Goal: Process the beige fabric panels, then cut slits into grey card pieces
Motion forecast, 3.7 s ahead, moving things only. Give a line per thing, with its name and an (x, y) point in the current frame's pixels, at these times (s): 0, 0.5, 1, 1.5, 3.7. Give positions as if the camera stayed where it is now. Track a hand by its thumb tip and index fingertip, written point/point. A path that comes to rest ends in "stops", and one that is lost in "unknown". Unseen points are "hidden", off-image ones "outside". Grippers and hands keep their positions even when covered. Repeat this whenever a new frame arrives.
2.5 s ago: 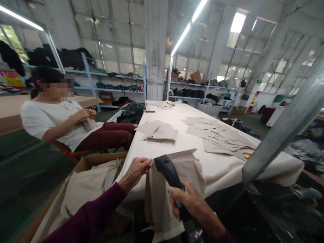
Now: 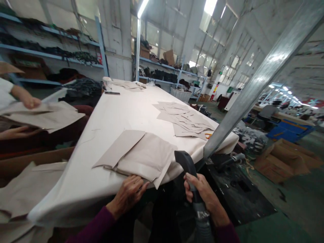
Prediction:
black handheld trimmer with grey hose: (190, 171) (175, 179) (135, 172) (130, 173) (292, 153)
beige fabric panel with zipper: (142, 157) (147, 157) (151, 151) (154, 151) hidden
left hand: (147, 185)/(143, 193) (118, 160)/(119, 162) (109, 165)/(117, 159) (107, 166)/(112, 163) (196, 217)/(202, 195)
right hand: (187, 175)/(186, 181) (174, 192)/(174, 201) (128, 180)/(133, 186) (120, 180)/(126, 184) (295, 149)/(285, 154)

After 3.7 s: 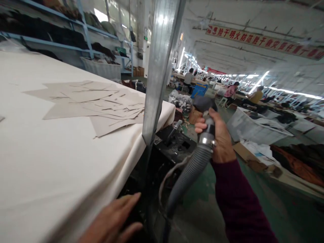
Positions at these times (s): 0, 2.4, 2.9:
black handheld trimmer with grey hose: (208, 115) (183, 150) (183, 150)
left hand: (146, 235)/(148, 200) outside/(142, 234) unknown
right hand: (208, 109)/(203, 117) (186, 159)/(186, 157) outside/(146, 234)

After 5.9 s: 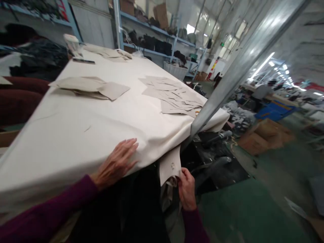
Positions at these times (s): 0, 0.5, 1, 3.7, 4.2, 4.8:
black handheld trimmer with grey hose: (221, 161) (221, 161) (221, 161) (170, 143) (167, 114) (169, 116)
beige fabric panel with zipper: (170, 174) outside outside (99, 112) (93, 115) (107, 118)
left hand: (136, 159)/(141, 145) (134, 217)/(148, 208) (135, 232)/(141, 199) (114, 128)/(117, 128) (114, 131)/(116, 133) (112, 141)/(113, 146)
right hand: (179, 170)/(177, 172) (174, 223)/(172, 219) (180, 240)/outside (163, 171)/(166, 172) (149, 130)/(153, 137) (158, 133)/(162, 140)

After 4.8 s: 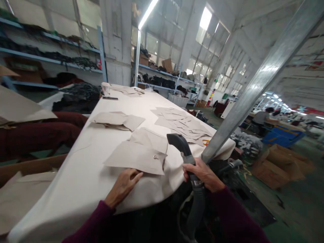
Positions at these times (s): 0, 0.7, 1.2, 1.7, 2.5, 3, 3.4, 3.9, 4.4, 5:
black handheld trimmer with grey hose: (184, 148) (192, 191) (181, 169) (171, 170) (197, 152) (184, 172) (167, 172) (157, 157) (169, 163) (173, 180)
beige fabric panel with zipper: (140, 153) (142, 149) (145, 167) (143, 178) (143, 153) (142, 181) (139, 178) (138, 177) (149, 186) (139, 187)
left hand: (140, 172)/(139, 177) (146, 156)/(148, 161) (157, 161)/(165, 163) (149, 158)/(157, 150) (142, 128)/(143, 131) (117, 170)/(108, 179) (141, 146)/(140, 148) (141, 153)/(145, 148) (140, 163)/(142, 154) (129, 168)/(136, 158)
right hand: (182, 167)/(185, 174) (197, 238)/(199, 237) (181, 196)/(183, 206) (173, 200)/(174, 206) (192, 176)/(194, 184) (183, 201)/(188, 210) (168, 199)/(170, 205) (154, 175)/(155, 183) (166, 187)/(167, 195) (176, 227)/(180, 236)

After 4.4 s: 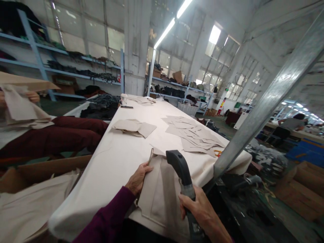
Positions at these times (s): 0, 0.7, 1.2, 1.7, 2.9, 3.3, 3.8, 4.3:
black handheld trimmer with grey hose: (182, 171) (186, 188) (163, 201) (208, 181) (226, 184) (217, 212) (181, 188) (182, 189)
beige fabric panel with zipper: (161, 192) (153, 192) (161, 186) (154, 196) hidden (138, 172) stops
left hand: (154, 169)/(155, 160) (145, 173)/(151, 164) (154, 175)/(155, 176) (151, 175)/(158, 158) unknown
right hand: (179, 194)/(181, 202) (191, 235)/outside outside/(169, 237) (215, 226)/(216, 234) (226, 218)/(231, 238) outside (182, 209)/(185, 218) (184, 211)/(189, 223)

